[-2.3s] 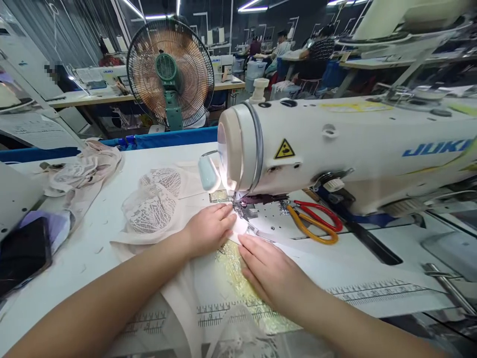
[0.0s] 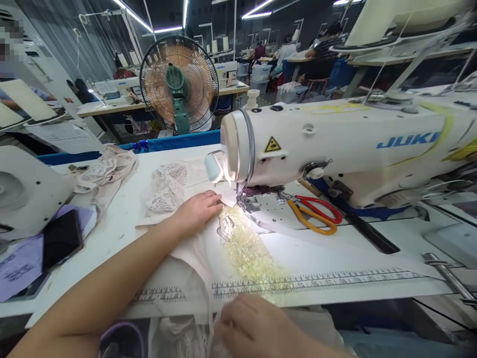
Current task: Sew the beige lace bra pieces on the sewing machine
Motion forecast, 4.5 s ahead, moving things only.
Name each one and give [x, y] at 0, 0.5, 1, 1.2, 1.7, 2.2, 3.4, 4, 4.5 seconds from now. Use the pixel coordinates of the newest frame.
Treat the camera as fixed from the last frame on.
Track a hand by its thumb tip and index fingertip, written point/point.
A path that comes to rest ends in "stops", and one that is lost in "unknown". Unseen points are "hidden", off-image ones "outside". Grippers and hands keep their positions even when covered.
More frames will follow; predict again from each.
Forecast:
beige lace bra: [179, 221] [179, 223] [184, 221] [190, 229] [191, 230] [184, 214] [187, 208] stops
left hand: [216, 212]/[222, 208] [148, 223]/[157, 214] [173, 211]/[169, 213] [208, 209]/[213, 206] [225, 196]/[224, 195] [233, 229]/[237, 216] [237, 228]/[239, 218] [238, 231]/[242, 218] [241, 222]/[237, 213]
right hand: [223, 339]/[220, 333] [236, 270]/[228, 282] [255, 229]/[248, 235] [247, 239]/[243, 242] [228, 243]/[220, 227] [250, 259]/[241, 241] [251, 266]/[244, 245] [250, 267]/[243, 247] [251, 256]/[245, 237]

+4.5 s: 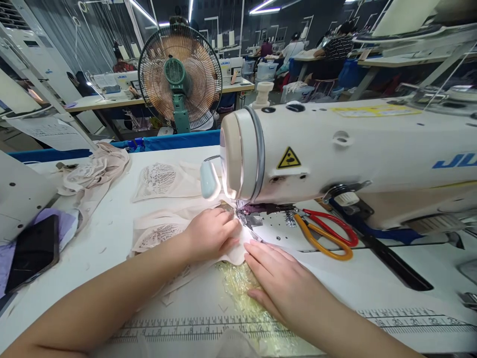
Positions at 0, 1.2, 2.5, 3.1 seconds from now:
left hand: [239, 239]/[235, 227] [238, 243]/[237, 228] [236, 238]/[229, 228] [229, 257]/[237, 247]
right hand: [249, 284]/[243, 258] [243, 297]/[240, 270] [241, 290]/[240, 264] [244, 277]/[236, 253]

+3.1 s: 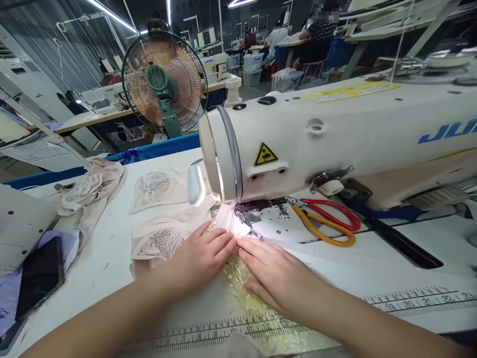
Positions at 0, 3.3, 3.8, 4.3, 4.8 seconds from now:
beige lace bra: [175, 221] [165, 186] stops
beige lace bra: hidden [170, 253] [174, 235] stops
left hand: [230, 259]/[238, 247] [127, 237]/[135, 237] [239, 262]/[244, 250] [244, 249]/[236, 226] [244, 241]/[236, 221]
right hand: [248, 278]/[237, 254] [257, 250]/[252, 259] [261, 260]/[247, 255] [267, 285]/[251, 271] [264, 287]/[249, 271]

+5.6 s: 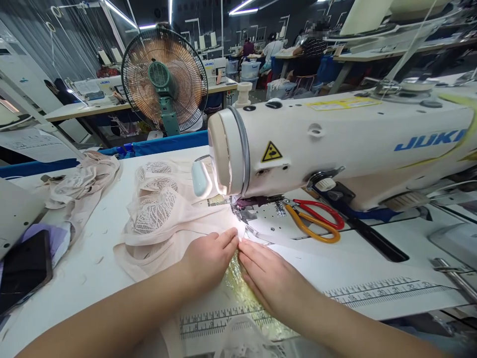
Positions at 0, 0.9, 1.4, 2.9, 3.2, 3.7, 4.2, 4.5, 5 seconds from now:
beige lace bra: [171, 229] [174, 221] [173, 217] [179, 246] [182, 247] [173, 232] [174, 232] [175, 230] [176, 228]
left hand: [225, 250]/[237, 241] [217, 239]/[232, 236] [215, 230]/[228, 227] [167, 217]/[168, 218] [222, 211]/[221, 210] [229, 245]/[232, 231] [234, 257]/[233, 231] [235, 255]/[234, 228] [237, 253]/[234, 224]
right hand: [248, 272]/[236, 255] [251, 273]/[239, 261] [253, 273]/[239, 260] [244, 250]/[235, 253] [233, 273]/[229, 257] [228, 290]/[218, 262] [247, 296]/[235, 264] [247, 288]/[241, 261] [246, 282]/[239, 261]

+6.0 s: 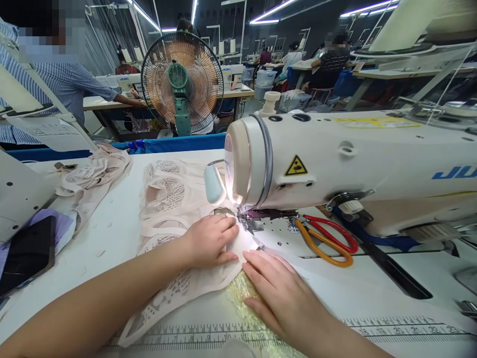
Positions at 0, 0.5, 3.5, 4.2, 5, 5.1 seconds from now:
beige lace bra: [180, 225] [179, 223] [180, 169] stops
beige lace bra: hidden hidden outside [184, 245] [169, 239] [168, 238]
left hand: [239, 260]/[238, 230] [234, 251]/[237, 224] outside/[177, 324] unknown
right hand: [250, 293]/[242, 270] [248, 289]/[240, 259] outside/[291, 326] [235, 242]/[232, 248] [273, 287]/[250, 274] [274, 290]/[252, 276]

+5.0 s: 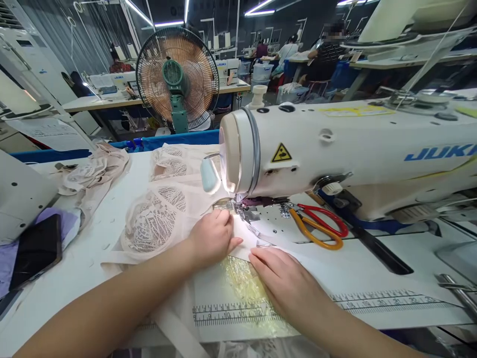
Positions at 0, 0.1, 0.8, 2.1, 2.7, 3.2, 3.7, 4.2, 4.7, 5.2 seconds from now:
beige lace bra: [170, 231] [169, 230] [171, 228] [173, 222] [174, 221] [174, 215] [176, 237] [174, 238] [186, 242] [179, 225]
left hand: [242, 240]/[231, 226] [241, 241]/[233, 222] [242, 234]/[235, 214] [226, 239]/[235, 231] [224, 233]/[232, 226] [218, 219]/[225, 214] [140, 244]/[158, 225] [163, 216]/[159, 219] [224, 194]/[220, 196] [229, 247]/[234, 225]
right hand: [269, 270]/[248, 260] [269, 273]/[249, 261] [265, 278]/[246, 262] [249, 270]/[233, 259] [248, 272]/[234, 261] [228, 288]/[217, 273] [221, 322]/[212, 330] [252, 243]/[242, 250] [226, 268]/[220, 246] [237, 262]/[229, 246]

